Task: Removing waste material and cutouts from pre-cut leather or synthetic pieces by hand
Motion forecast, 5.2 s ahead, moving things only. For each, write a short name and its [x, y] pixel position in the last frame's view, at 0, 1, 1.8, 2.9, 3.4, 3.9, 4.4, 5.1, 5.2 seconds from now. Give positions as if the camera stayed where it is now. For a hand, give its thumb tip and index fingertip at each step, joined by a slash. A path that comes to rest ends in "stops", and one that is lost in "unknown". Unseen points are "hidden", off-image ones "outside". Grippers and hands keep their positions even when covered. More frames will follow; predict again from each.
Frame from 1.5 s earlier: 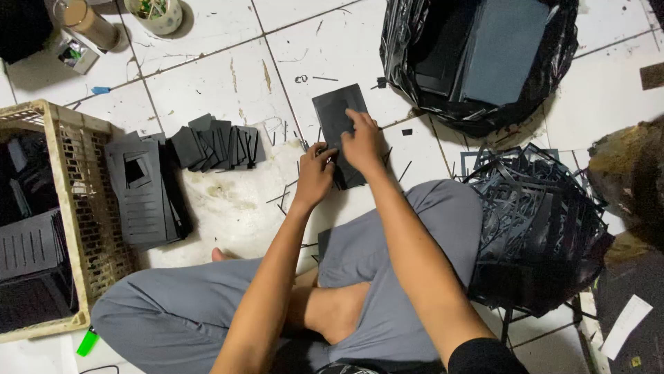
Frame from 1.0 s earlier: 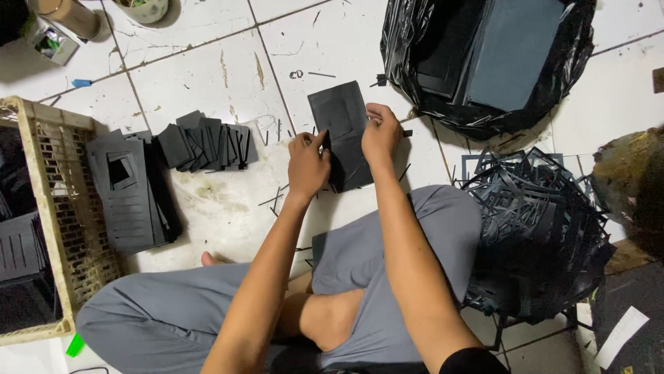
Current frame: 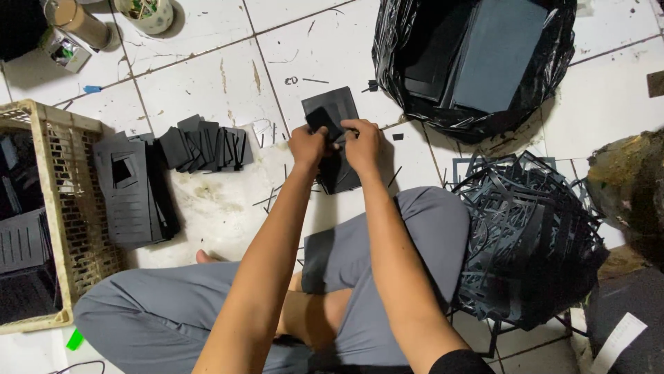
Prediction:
black slotted panel with window: [336, 140] [325, 141] [329, 141] [282, 179] [236, 208] [240, 210] [235, 210] [242, 230] [242, 234]
small gray rectangular cutout: [323, 123] [200, 156] stops
small dark rectangular cutout: hidden hidden hidden hidden [251, 187] [266, 180] [213, 127] [189, 131] [189, 131]
left hand: [328, 131]/[321, 131] [222, 192]/[207, 175] [323, 179]/[310, 155] [269, 182]/[236, 161] [225, 201]/[235, 212] [205, 195]/[228, 201] [210, 189]/[230, 204] [236, 225]/[234, 227] [239, 226]/[237, 236]
right hand: [351, 133]/[341, 123] [345, 139]/[355, 130] [352, 139]/[354, 132] [296, 187]/[295, 185] [259, 189]/[258, 169] [254, 184]/[249, 178] [188, 135]/[192, 115] [275, 214]/[278, 218] [270, 217]/[275, 223]

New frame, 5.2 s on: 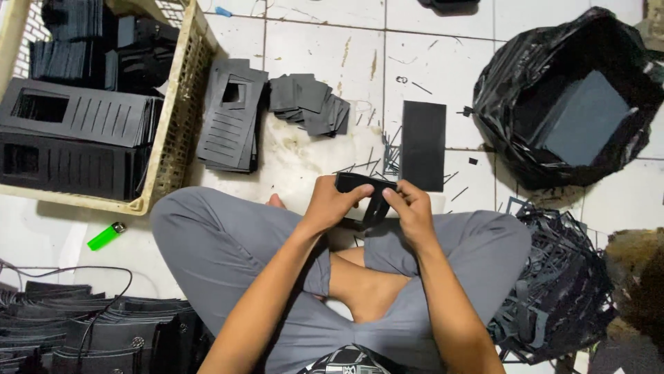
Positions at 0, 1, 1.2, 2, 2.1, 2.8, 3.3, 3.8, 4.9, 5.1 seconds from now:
black slotted panel with window: [364, 197] [358, 194] [353, 202] [392, 192] [383, 182] [296, 152] [330, 174] [322, 169] [346, 184] [370, 185]
thin black border offcut: hidden [366, 172] [363, 168] [351, 178] [351, 178] [359, 207] [364, 204] [367, 219] [384, 199] [384, 199]
left hand: [372, 189]/[362, 198] [346, 166]/[353, 184] [339, 162]/[350, 177] [381, 215]/[368, 220] [378, 200]/[364, 213] [296, 158]/[293, 157] [334, 168]/[329, 164] [326, 161]/[320, 158] [327, 171]/[326, 186] [365, 184]/[368, 180]
right hand: [385, 192]/[386, 199] [366, 200]/[369, 199] [361, 202]/[364, 204] [432, 166]/[425, 170] [427, 166]/[407, 162] [367, 212]/[362, 214] [376, 209]/[390, 188] [385, 269]/[380, 250] [383, 197]/[376, 186] [371, 190]/[368, 184]

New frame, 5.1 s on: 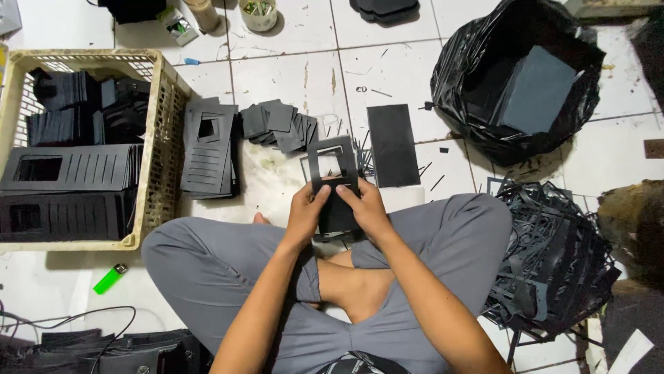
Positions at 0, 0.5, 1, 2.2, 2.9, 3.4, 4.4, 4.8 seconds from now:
black slotted panel with window: [335, 185] [337, 200] [331, 181] [321, 193] [323, 186] [333, 194] [341, 199] [336, 198]
left hand: [329, 184]/[334, 181] [318, 183]/[327, 187] [316, 179]/[325, 183] [320, 186]/[327, 194] [315, 178]/[323, 180] [316, 175]/[322, 168] [314, 174]/[310, 171] [325, 178]/[328, 184]
right hand: [336, 189]/[334, 185] [340, 190]/[338, 189] [336, 183]/[333, 177] [336, 188]/[330, 185] [356, 185]/[355, 170] [353, 186]/[350, 179] [356, 182]/[359, 176] [343, 190]/[342, 184]

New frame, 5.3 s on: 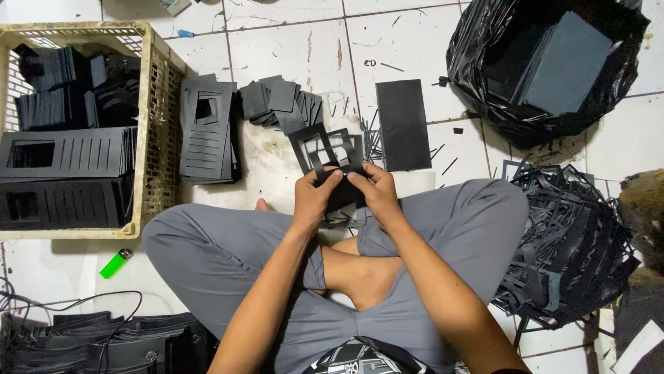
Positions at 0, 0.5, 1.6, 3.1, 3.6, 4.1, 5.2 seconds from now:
black slotted panel with window: [340, 189] [339, 185] [332, 180] [337, 177] [331, 173] [327, 172] [328, 168]
left hand: [342, 173]/[339, 170] [333, 167]/[332, 165] [325, 162]/[325, 164] [344, 173]/[339, 176] [335, 161]/[329, 163] [345, 174]/[337, 174] [336, 162]/[331, 165]

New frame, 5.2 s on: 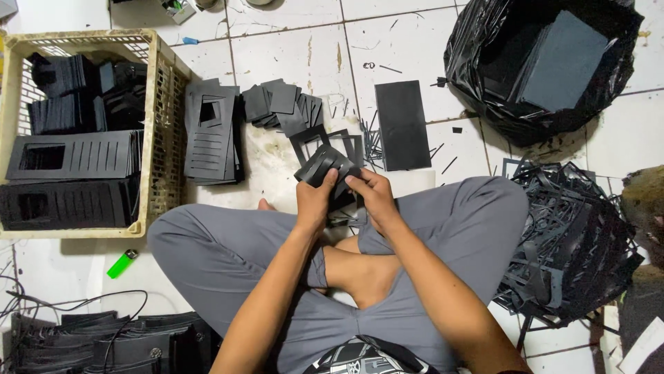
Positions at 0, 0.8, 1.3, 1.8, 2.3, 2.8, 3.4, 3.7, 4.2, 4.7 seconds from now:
black slotted panel with window: [330, 172] [334, 174] [333, 180] [335, 183] [338, 178] [341, 186] [346, 186] [341, 183] [336, 180] [343, 185]
left hand: [338, 167]/[333, 170] [320, 165]/[325, 170] [307, 166]/[319, 171] [320, 169]/[319, 191] [350, 184]/[344, 191] [343, 186]/[340, 193] [334, 171]/[338, 184] [331, 168]/[334, 187] [340, 183]/[340, 187] [340, 186]/[340, 189]
right hand: [347, 177]/[344, 177] [356, 177]/[355, 181] [354, 184]/[360, 160] [345, 178]/[345, 176] [355, 176]/[353, 177] [347, 180]/[347, 178] [376, 163]/[378, 154] [352, 173]/[349, 165] [346, 178]/[346, 179] [376, 162]/[374, 160]

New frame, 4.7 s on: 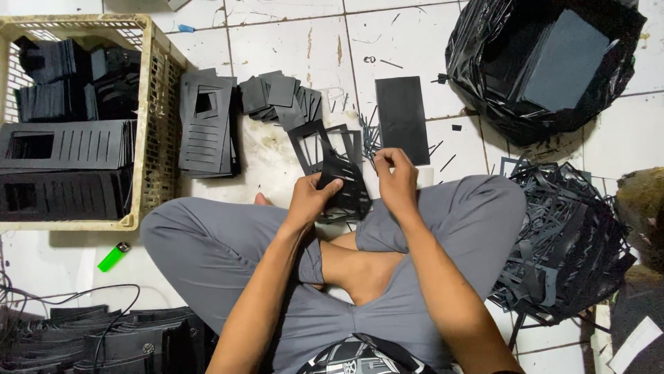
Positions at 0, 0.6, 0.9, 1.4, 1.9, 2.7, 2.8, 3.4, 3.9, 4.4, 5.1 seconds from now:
black slotted panel with window: [343, 183] [337, 175] [337, 174] [343, 175] [332, 167] [334, 172] [334, 172] [334, 165] [331, 161] [330, 162] [213, 125]
left hand: [341, 184]/[340, 187] [331, 176]/[327, 158] [338, 184]/[331, 157] [340, 180]/[342, 176] [322, 165]/[329, 157] [336, 181]/[330, 156] [334, 180]/[329, 156] [328, 170]/[330, 159] [322, 169]/[330, 162] [319, 167]/[316, 148] [200, 164]/[177, 161]
right hand: [378, 160]/[375, 158] [347, 178]/[344, 173] [347, 174]/[345, 174] [377, 155]/[377, 149] [344, 177]/[341, 167] [345, 176]/[339, 169] [345, 176]/[340, 176] [376, 165]/[374, 148] [343, 176]/[339, 176] [380, 162]/[390, 145] [370, 171]/[371, 161]

